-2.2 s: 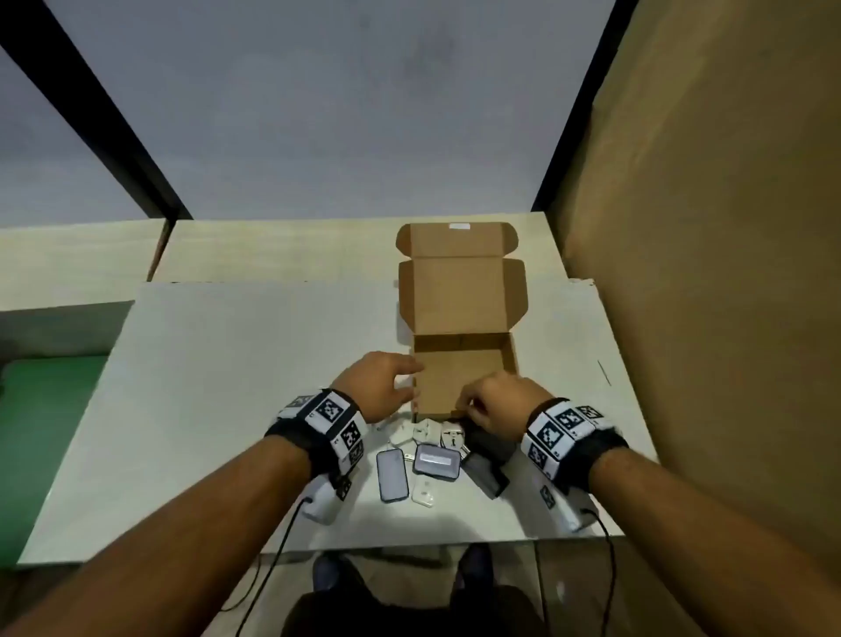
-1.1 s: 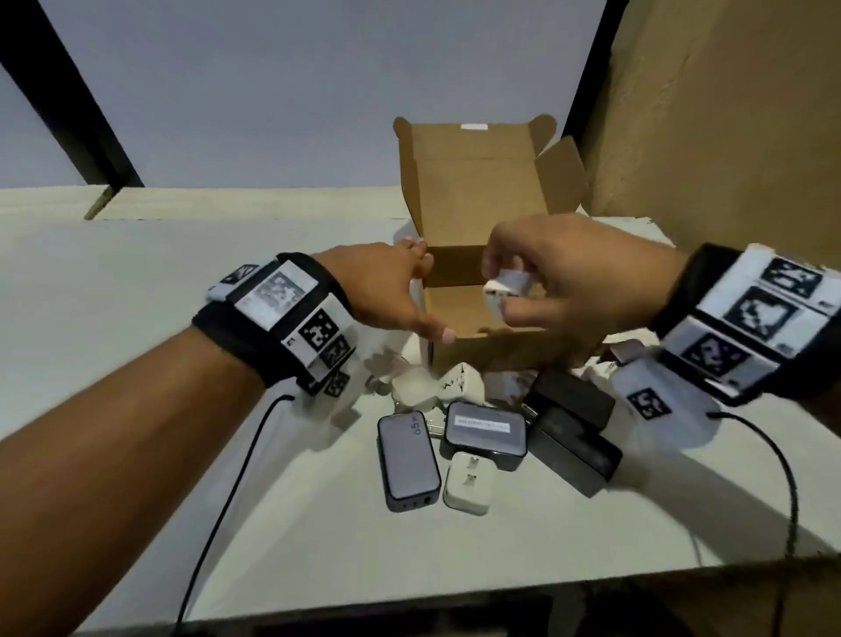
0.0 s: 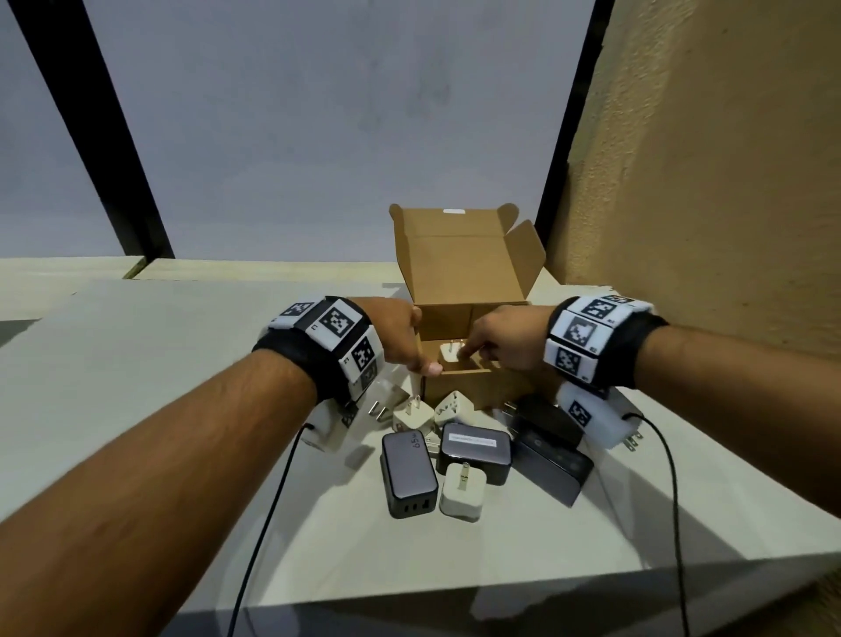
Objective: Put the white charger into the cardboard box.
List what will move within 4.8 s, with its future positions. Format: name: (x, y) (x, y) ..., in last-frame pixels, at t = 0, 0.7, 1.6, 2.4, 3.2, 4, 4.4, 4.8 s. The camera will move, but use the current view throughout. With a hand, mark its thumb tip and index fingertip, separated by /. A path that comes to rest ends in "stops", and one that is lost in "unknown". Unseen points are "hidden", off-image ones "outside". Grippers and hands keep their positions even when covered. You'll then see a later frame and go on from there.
small white charger: (452, 351) (434, 340) stops
small white charger: hidden hidden (566, 353) (493, 356) (455, 337) stops
small white charger: hidden hidden hidden hidden hidden hidden (553, 304) (502, 354)
right hand: (485, 347)/(456, 356) (504, 337)/(482, 325) (571, 339)/(560, 334) (508, 360)/(492, 354) (481, 352)/(461, 344) (581, 354)/(575, 349) (559, 282)/(554, 276) (503, 339)/(496, 336)

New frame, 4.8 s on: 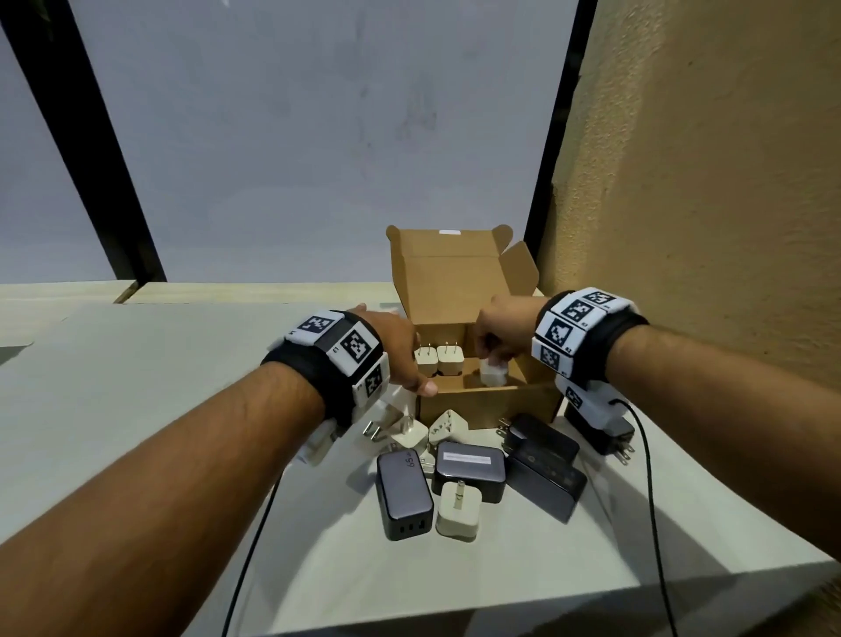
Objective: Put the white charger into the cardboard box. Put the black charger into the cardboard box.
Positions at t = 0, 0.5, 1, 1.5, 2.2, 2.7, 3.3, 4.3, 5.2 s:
small white charger: (493, 372) (481, 373) (474, 360) stops
small white charger: (448, 428) (448, 428) (448, 428) (448, 428) (477, 421) (494, 364) (501, 353) (499, 359) (500, 360)
right hand: (493, 357)/(486, 353) (496, 375)/(487, 370) (491, 366)/(480, 359) (470, 380)/(456, 380) (468, 437)/(463, 420) (479, 363)/(479, 335) (496, 364)/(487, 351) (508, 360)/(505, 363) (451, 362)/(426, 366)

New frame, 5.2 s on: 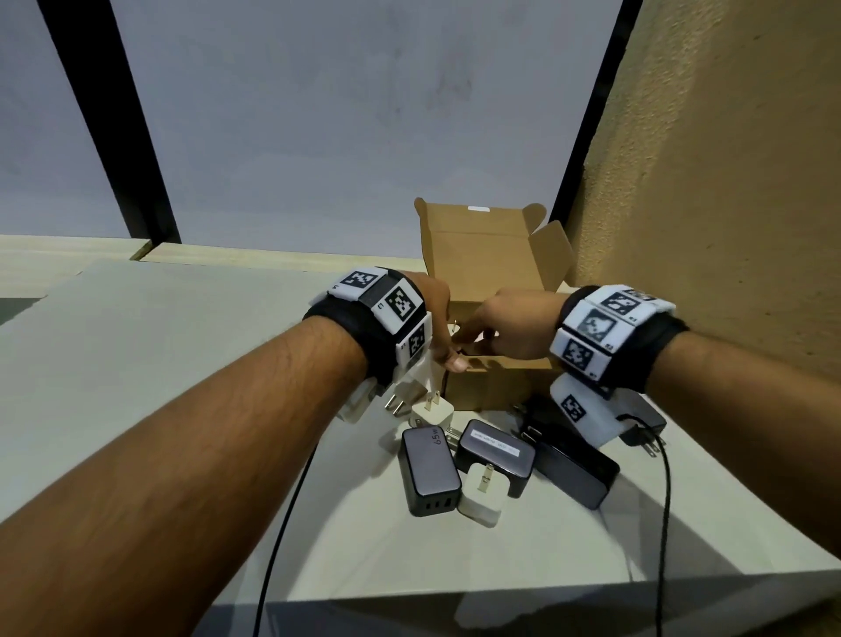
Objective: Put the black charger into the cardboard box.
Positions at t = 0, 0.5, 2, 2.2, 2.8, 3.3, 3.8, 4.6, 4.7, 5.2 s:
black charger: (559, 419) (558, 418) (496, 343) (479, 352) (488, 355) (465, 352) stops
black charger: (576, 466) (576, 466) (576, 466) (576, 466) (576, 466) (576, 466) (576, 466) (590, 446) (578, 369) (497, 349)
left hand: (457, 365)/(433, 338) (472, 377)/(430, 336) (466, 371)/(439, 329) (464, 365)/(433, 326) (467, 369)/(434, 326) (464, 368)/(437, 337) (461, 368)/(434, 335) (461, 370)/(419, 344) (461, 370)/(422, 344) (451, 366)/(433, 331)
right hand: (482, 341)/(454, 344) (575, 417)/(526, 391) (483, 340)/(486, 312) (474, 346)/(476, 335) (497, 355)/(493, 347) (480, 360)/(469, 341) (502, 356)/(475, 336) (585, 428)/(556, 405) (580, 351)/(561, 332) (485, 344)/(485, 335)

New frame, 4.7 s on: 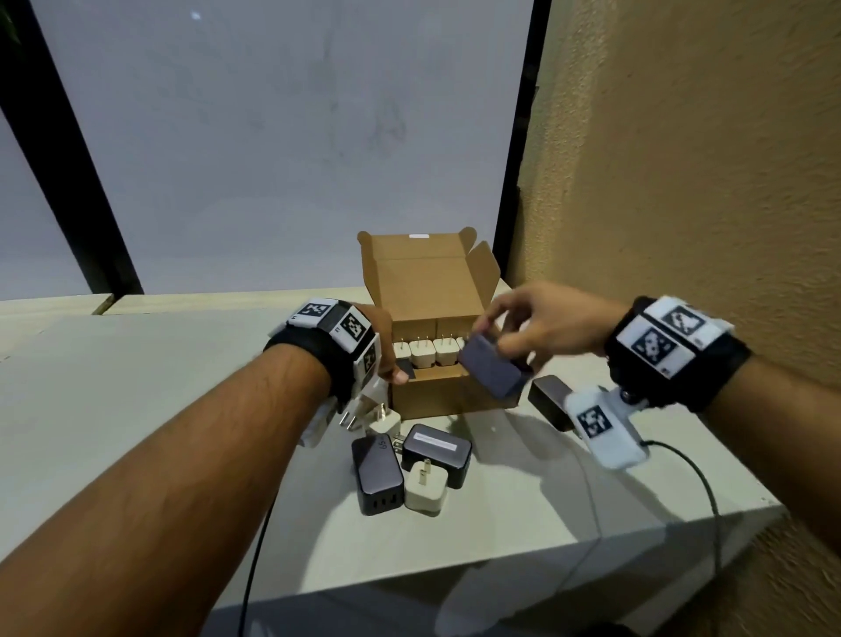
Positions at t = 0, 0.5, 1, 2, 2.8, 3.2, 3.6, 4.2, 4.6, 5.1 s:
black charger: (494, 366) (436, 359) (424, 366) stops
dark charger with white label: (436, 453) (436, 453) (436, 453) (468, 446) (461, 344) (454, 360) (446, 365) stops
black charger: (553, 401) (553, 401) (553, 401) (553, 401) (553, 401) (553, 401) (553, 401) (553, 401) (565, 379) (502, 333)
left hand: (407, 382)/(372, 363) (398, 379)/(382, 350) (403, 378)/(384, 339) (403, 377)/(385, 338) (403, 376)/(388, 339) (405, 382)/(376, 351) (406, 380)/(379, 344) (405, 377)/(386, 350) (408, 373)/(390, 332) (403, 378)/(378, 351)
right hand: (494, 351)/(479, 337) (425, 355)/(426, 348) (426, 368)/(420, 356) (481, 460)/(464, 427) (453, 341)/(463, 318) (450, 359)/(457, 343) (443, 366)/(452, 359) (546, 392)/(546, 361) (559, 396)/(557, 353) (502, 336)/(494, 299)

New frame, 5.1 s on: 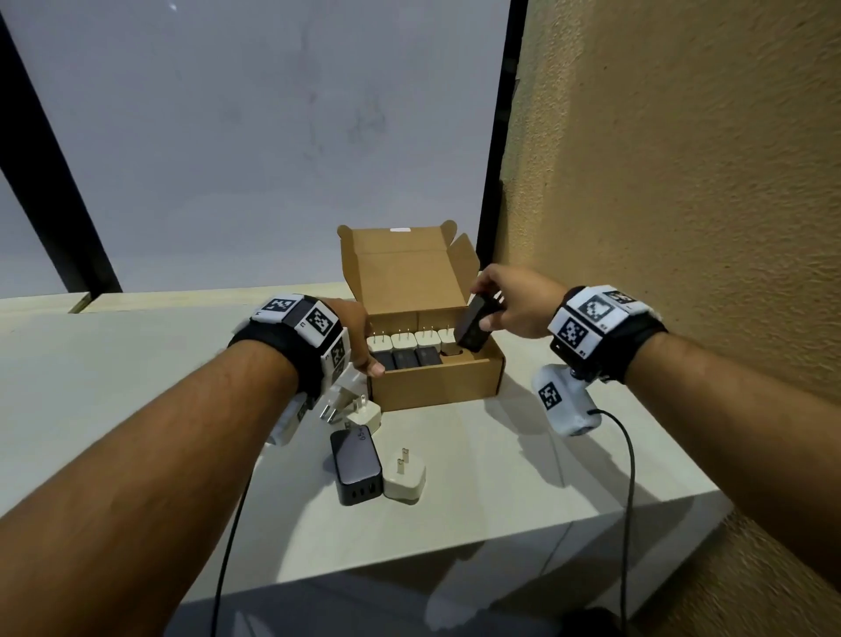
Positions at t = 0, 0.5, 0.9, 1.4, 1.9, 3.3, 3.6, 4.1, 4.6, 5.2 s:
black charger: (477, 322) (450, 345) (451, 350) stops
dark grey multiport charger: (356, 465) (356, 465) (356, 465) (356, 465) (356, 465) (432, 432) (467, 331) (467, 324) (474, 325) (471, 311)
white square charger: (403, 477) (403, 477) (403, 477) (403, 477) (412, 472) hidden (421, 439) stops
right hand: (480, 326)/(472, 289) (455, 350)/(434, 325) (452, 347)/(439, 324) (458, 350)/(451, 352) (407, 465)/(389, 455) (415, 438)/(388, 405) (460, 332)/(455, 304) (470, 335)/(457, 302) (465, 314)/(463, 301) (474, 287)/(479, 306)

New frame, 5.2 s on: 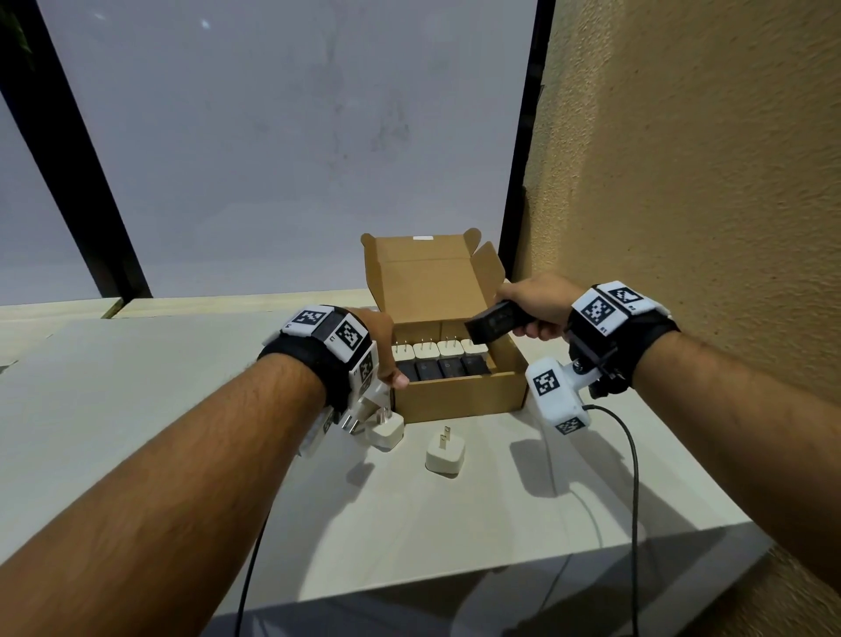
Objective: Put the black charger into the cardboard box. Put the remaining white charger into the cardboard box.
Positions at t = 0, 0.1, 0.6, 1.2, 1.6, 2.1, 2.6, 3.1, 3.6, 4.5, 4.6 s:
dark grey multiport charger: (497, 322) (496, 325) (489, 327) (496, 361) (498, 360) (499, 362) (495, 362) (500, 365) hidden hidden hidden
white square charger: (444, 453) (444, 453) (444, 453) (444, 453) (444, 453) (444, 453) (444, 453) (444, 453) (459, 333) (418, 340) (418, 335)
left hand: (411, 381)/(381, 346) (410, 381)/(380, 346) (405, 386)/(383, 351) (406, 383)/(384, 349) (406, 383)/(384, 357) (406, 382)/(380, 349) (408, 382)/(382, 346) (404, 380)/(383, 358) (406, 374)/(394, 334) (406, 374)/(394, 341) (405, 377)/(387, 353)
right hand: (500, 298)/(505, 317) (494, 297)/(501, 314) (479, 306)/(497, 279) (474, 343)/(492, 339) (466, 352)/(487, 323) (490, 348)/(481, 342) (498, 353)/(495, 355) (434, 479)/(411, 430) (452, 362)/(439, 327) (410, 358)/(399, 319) (417, 352)/(401, 314)

